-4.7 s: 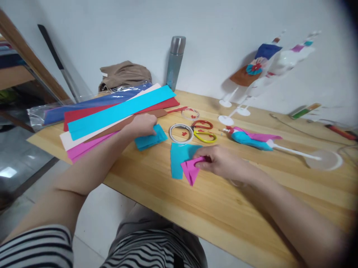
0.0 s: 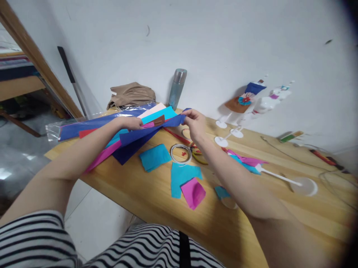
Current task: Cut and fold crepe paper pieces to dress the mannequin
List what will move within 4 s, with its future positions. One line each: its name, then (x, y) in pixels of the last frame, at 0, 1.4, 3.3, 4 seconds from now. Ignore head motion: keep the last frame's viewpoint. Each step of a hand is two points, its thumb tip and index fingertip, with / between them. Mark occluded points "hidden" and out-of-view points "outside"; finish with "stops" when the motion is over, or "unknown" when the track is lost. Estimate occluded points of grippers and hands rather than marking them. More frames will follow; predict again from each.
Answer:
scissors with red and yellow handles: (196, 153) (196, 151) (207, 147) (204, 153)
dark blue crepe paper sheet: (147, 136) (156, 128) (159, 151) (159, 151)
stack of colored crepe paper strips: hidden (115, 140) (125, 135) (126, 133)
white tape roll: (181, 153) (181, 153) (186, 156) (186, 159)
right hand: (182, 119)/(181, 116) (197, 150)/(192, 148) (218, 150)/(212, 139) (195, 155)/(196, 149)

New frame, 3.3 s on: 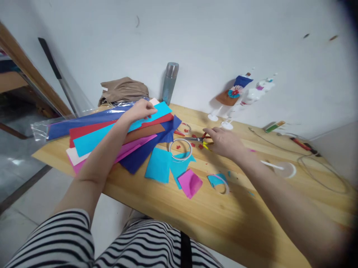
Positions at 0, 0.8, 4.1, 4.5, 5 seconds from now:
scissors with red and yellow handles: (200, 140) (198, 145) (200, 150) stops
stack of colored crepe paper strips: (119, 131) (120, 130) (128, 134) (130, 138) (132, 137)
left hand: (156, 113)/(154, 116) (144, 137)/(144, 132) (147, 138)/(146, 131) (129, 122)/(125, 118) (128, 125)/(125, 123)
right hand: (210, 142)/(204, 132) (189, 147)/(190, 142) (192, 156)/(191, 146) (191, 158)/(190, 148) (191, 155)/(188, 147)

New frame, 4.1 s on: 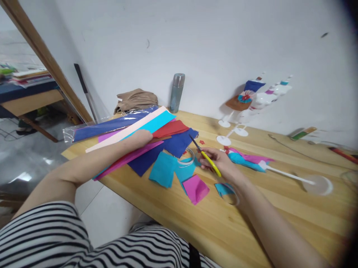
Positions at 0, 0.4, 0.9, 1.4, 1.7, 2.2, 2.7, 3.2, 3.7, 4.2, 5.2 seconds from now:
pale pink crepe paper piece: hidden hidden hidden (145, 105) (181, 108) (218, 142) (212, 146) (214, 157) (209, 158) (211, 155) (211, 149)
scissors with red and yellow handles: (204, 155) (204, 156) (203, 157) (205, 161) (205, 162) (220, 162) stops
left hand: (155, 142)/(154, 136) (139, 128)/(136, 124) (138, 130)/(136, 129) (141, 111)/(138, 112) (172, 121)/(166, 120) (210, 133)/(202, 142) (215, 147)/(208, 148) (210, 145)/(211, 144) (209, 153)/(210, 144) (210, 156)/(209, 156) (209, 148)/(201, 150)
right hand: (196, 161)/(197, 151) (195, 163)/(196, 153) (196, 160)/(195, 152) (208, 163)/(207, 159) (207, 157)/(207, 155) (218, 143)/(222, 149) (212, 148)/(219, 153) (220, 149)/(220, 148) (223, 150)/(215, 145) (214, 147)/(220, 152) (218, 145)/(223, 152)

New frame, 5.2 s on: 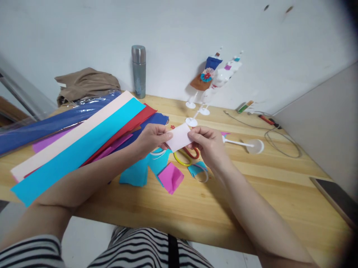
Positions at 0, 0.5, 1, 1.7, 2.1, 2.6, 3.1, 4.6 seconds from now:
pale pink crepe paper piece: (179, 138) (178, 138) (177, 137) (178, 135) (179, 139) (180, 144) (176, 150) (178, 146)
left hand: (177, 137)/(170, 140) (182, 139)/(172, 139) (178, 134)/(171, 137) (172, 137)/(174, 134) (172, 141)/(179, 138) (178, 143)/(178, 143) (180, 145)/(180, 145) (175, 129)/(173, 133)
right hand: (186, 133)/(190, 138) (182, 135)/(188, 141) (183, 134)/(188, 131) (186, 132)/(186, 129) (190, 132)/(189, 131) (188, 136)/(189, 140) (183, 141)/(182, 142) (184, 140)/(190, 139)

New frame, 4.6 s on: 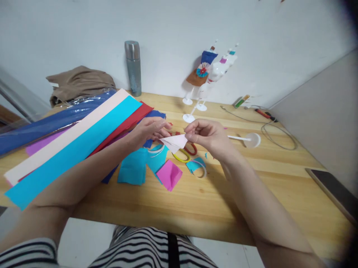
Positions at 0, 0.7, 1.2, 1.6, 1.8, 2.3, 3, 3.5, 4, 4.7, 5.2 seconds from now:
pale pink crepe paper piece: (175, 142) (176, 137) (176, 136) (176, 136) (175, 136) (175, 137) (177, 137) (176, 132) (179, 127) (177, 129) (179, 135)
left hand: (171, 126)/(170, 130) (178, 149)/(179, 137) (178, 135)/(173, 146) (178, 138)/(173, 139) (177, 137)/(170, 140) (172, 136)/(173, 135) (174, 137)/(172, 136) (174, 129)/(175, 132) (177, 134)/(172, 140) (173, 131)/(169, 136) (171, 134)/(170, 133)
right hand: (181, 136)/(187, 135) (178, 131)/(188, 141) (181, 134)/(182, 126) (180, 129)/(188, 140) (179, 132)/(185, 136) (179, 134)/(183, 132) (181, 130)/(185, 132) (186, 131)/(182, 130) (179, 131)/(183, 137) (181, 130)/(185, 130) (190, 131)/(189, 131)

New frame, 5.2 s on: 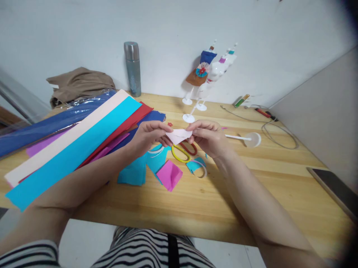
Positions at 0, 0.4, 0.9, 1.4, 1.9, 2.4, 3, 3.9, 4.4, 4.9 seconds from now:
pale pink crepe paper piece: (178, 136) (178, 143) (177, 141) (177, 141) (175, 145) (177, 144) (173, 144) (177, 130) (170, 128) (168, 128)
left hand: (171, 134)/(170, 133) (178, 137)/(175, 137) (177, 142)/(180, 139) (179, 136)/(176, 141) (177, 143)/(176, 146) (180, 142)/(178, 143) (176, 133)/(173, 142) (174, 138)/(171, 128) (174, 130)/(160, 140) (175, 132)/(159, 141)
right hand: (190, 131)/(189, 131) (183, 136)/(186, 139) (181, 138)/(184, 136) (179, 139)/(177, 134) (176, 139)/(181, 142) (177, 138)/(182, 141) (174, 139)/(183, 145) (175, 135)/(182, 141) (174, 135)/(177, 137) (176, 140)/(184, 142)

